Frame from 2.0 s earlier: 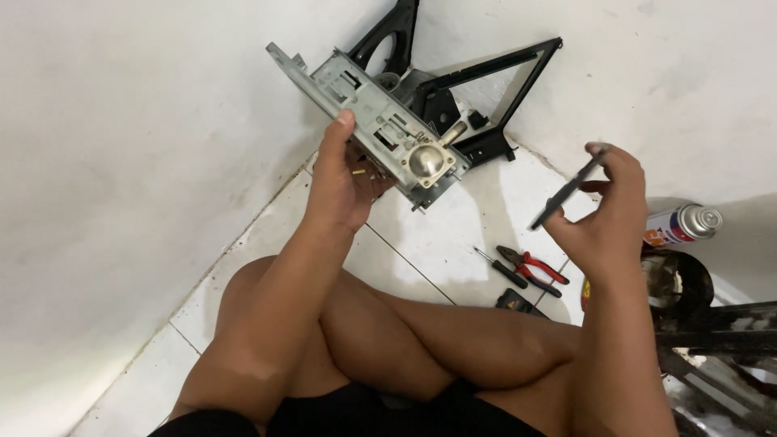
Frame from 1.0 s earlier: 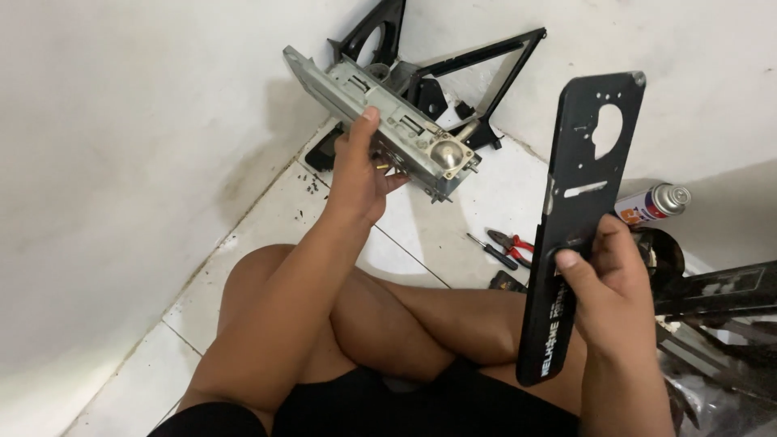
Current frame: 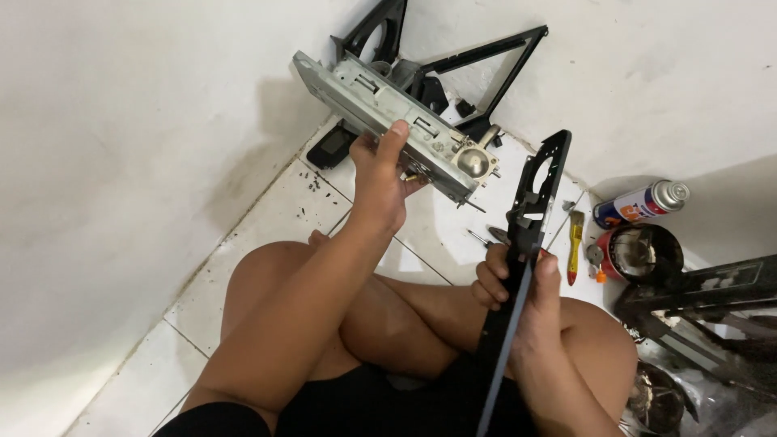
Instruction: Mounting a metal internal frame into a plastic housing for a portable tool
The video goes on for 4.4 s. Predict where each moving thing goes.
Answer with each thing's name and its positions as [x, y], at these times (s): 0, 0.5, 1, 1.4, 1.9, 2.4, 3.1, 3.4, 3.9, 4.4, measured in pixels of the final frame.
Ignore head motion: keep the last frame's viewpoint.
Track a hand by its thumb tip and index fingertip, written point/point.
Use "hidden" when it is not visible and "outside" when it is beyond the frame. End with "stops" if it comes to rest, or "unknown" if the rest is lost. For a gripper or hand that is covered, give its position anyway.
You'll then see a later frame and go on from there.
silver metal frame with gas valve: [398, 126] [407, 126] [405, 135] [407, 134] [410, 134] [412, 126] [416, 128] [437, 129] [423, 159] [426, 158]
black Welhome front panel: [520, 267] [467, 247] [448, 249] [446, 254] [450, 254] [476, 246] [498, 238] [511, 240] [505, 280] [485, 312]
left hand: [400, 123]/[375, 132] [399, 134]/[394, 145] [398, 135]/[414, 143] [394, 139]/[421, 146] [392, 143]/[426, 142] [418, 164]/[397, 135] [427, 183]/[414, 138] [407, 184]/[438, 140] [379, 139]/[437, 104] [381, 139]/[437, 124]
right hand: [562, 254]/[513, 257] [459, 251]/[492, 211] [459, 248]/[486, 207] [459, 253]/[493, 208] [459, 255]/[497, 206] [516, 255]/[482, 202] [505, 248]/[505, 198] [481, 257]/[528, 201] [439, 286]/[534, 211] [463, 294]/[518, 238]

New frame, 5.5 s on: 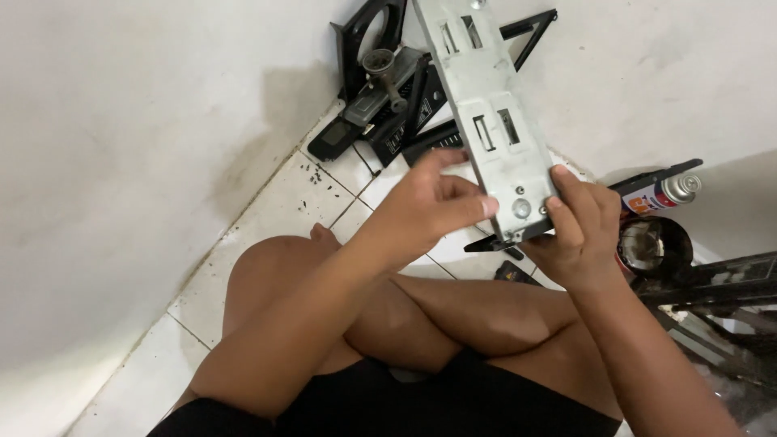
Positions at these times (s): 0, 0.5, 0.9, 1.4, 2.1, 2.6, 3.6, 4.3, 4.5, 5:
silver metal frame with gas valve: [486, 109] [467, 112] [463, 108] [471, 115] [481, 116] [498, 121] [476, 120] [482, 133] [486, 133] [492, 133]
black Welhome front panel: [622, 189] [613, 184] [621, 166] [641, 145] [650, 136] [643, 156] [636, 166] [625, 172] [626, 173] [623, 183]
left hand: [489, 210]/[468, 161] [500, 242]/[478, 178] [481, 231]/[477, 161] [481, 234]/[480, 151] [482, 240]/[484, 158] [485, 244]/[489, 172] [478, 236]/[477, 149] [479, 256]/[487, 160] [479, 262]/[478, 168] [476, 258]/[478, 170]
right hand: [511, 204]/[550, 199] [509, 202]/[534, 195] [510, 184]/[559, 175] [583, 200]/[593, 136] [576, 212]/[588, 193] [587, 211]/[589, 207] [591, 214]/[604, 166] [578, 215]/[594, 164] [580, 219]/[595, 170] [582, 217]/[611, 164]

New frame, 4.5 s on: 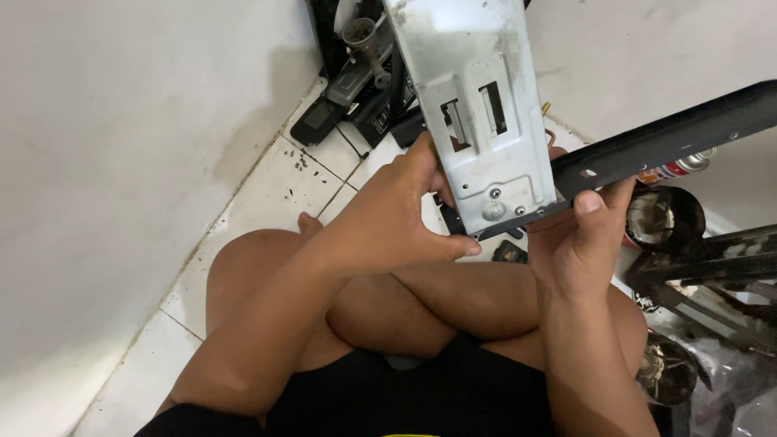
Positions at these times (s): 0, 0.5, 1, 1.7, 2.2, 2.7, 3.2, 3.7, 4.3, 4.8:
silver metal frame with gas valve: [474, 107] [482, 106] [455, 103] [480, 140] [485, 166] [460, 200] [437, 225] [476, 250] [455, 223] [460, 236]
black Welhome front panel: [637, 148] [634, 160] [624, 149] [647, 167] [658, 150] [571, 126] [482, 126] [441, 142] [377, 159] [368, 180]
left hand: [467, 255]/[464, 148] [465, 250]/[465, 150] [459, 227]/[459, 135] [498, 232]/[497, 174] [506, 246]/[502, 190] [486, 227]/[495, 234] [470, 245]/[507, 269] [470, 225]/[447, 202] [433, 207]/[427, 196] [442, 247]/[425, 219]
right hand: [583, 202]/[602, 143] [586, 200]/[622, 135] [575, 186]/[581, 147] [601, 201]/[593, 167] [603, 197]/[600, 190] [544, 176]/[546, 179] [478, 191]/[483, 196] [467, 217]/[474, 218] [501, 224]/[477, 172] [465, 272]/[469, 195]

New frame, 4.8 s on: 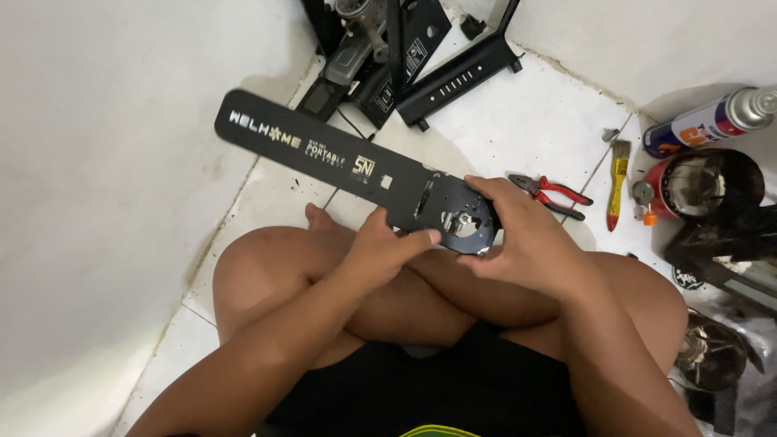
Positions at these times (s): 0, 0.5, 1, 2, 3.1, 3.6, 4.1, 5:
silver metal frame with gas valve: [463, 225] [466, 229] [466, 232] [464, 230] [465, 230] [463, 228] [465, 231] [479, 234]
black Welhome front panel: [359, 169] [360, 186] [361, 185] [357, 192] [355, 196] [357, 194] [357, 198] [373, 208]
left hand: [443, 237]/[427, 205] [453, 262]/[431, 179] [456, 262]/[441, 205] [452, 257]/[433, 186] [454, 257]/[433, 179] [457, 255]/[429, 180] [349, 275]/[337, 243] [298, 169]/[309, 154]
right hand: [466, 266]/[470, 180] [475, 271]/[475, 185] [471, 274]/[474, 188] [472, 272]/[470, 188] [472, 269]/[470, 188] [469, 268]/[468, 186] [470, 273]/[468, 189] [490, 273]/[481, 192]

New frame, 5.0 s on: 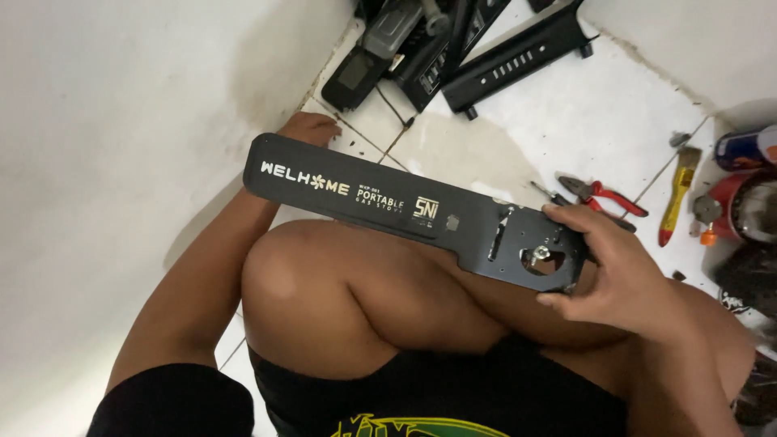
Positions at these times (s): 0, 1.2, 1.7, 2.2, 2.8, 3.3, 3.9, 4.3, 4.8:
silver metal frame with gas valve: [541, 259] [547, 265] [542, 263] [546, 264] stops
left hand: [325, 147]/[339, 131] [227, 207]/[197, 192] [541, 256]/[558, 240] [548, 253]/[556, 230] [562, 248]/[565, 244] [550, 250]/[572, 248] [583, 261]/[617, 255] [548, 252]/[579, 232] [560, 252]/[549, 243]

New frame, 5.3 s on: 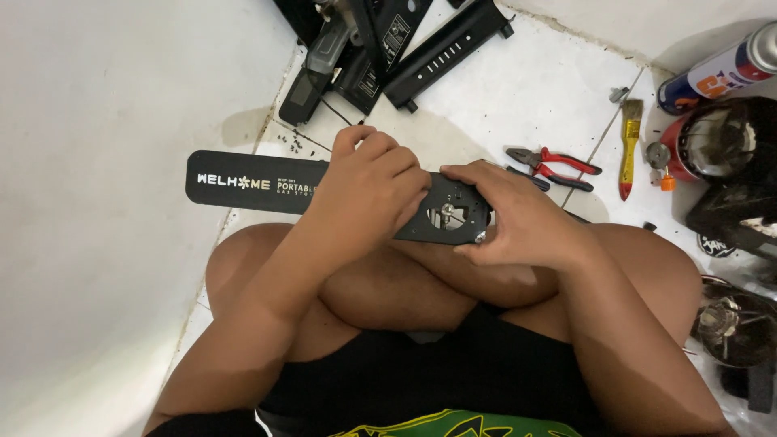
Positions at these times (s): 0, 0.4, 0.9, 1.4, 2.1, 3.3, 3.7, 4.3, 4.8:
black Welhome front panel: [318, 187] [322, 184] [320, 188] [323, 186] [319, 193] [318, 195] [319, 195] [298, 191] [301, 191]
left hand: [427, 188]/[421, 183] [437, 188]/[424, 192] [434, 196]/[423, 198] [431, 200]/[423, 194] [422, 203]/[421, 197] [420, 203]/[421, 199] [420, 203]/[419, 197] [401, 187]/[397, 183] [405, 193]/[399, 189]

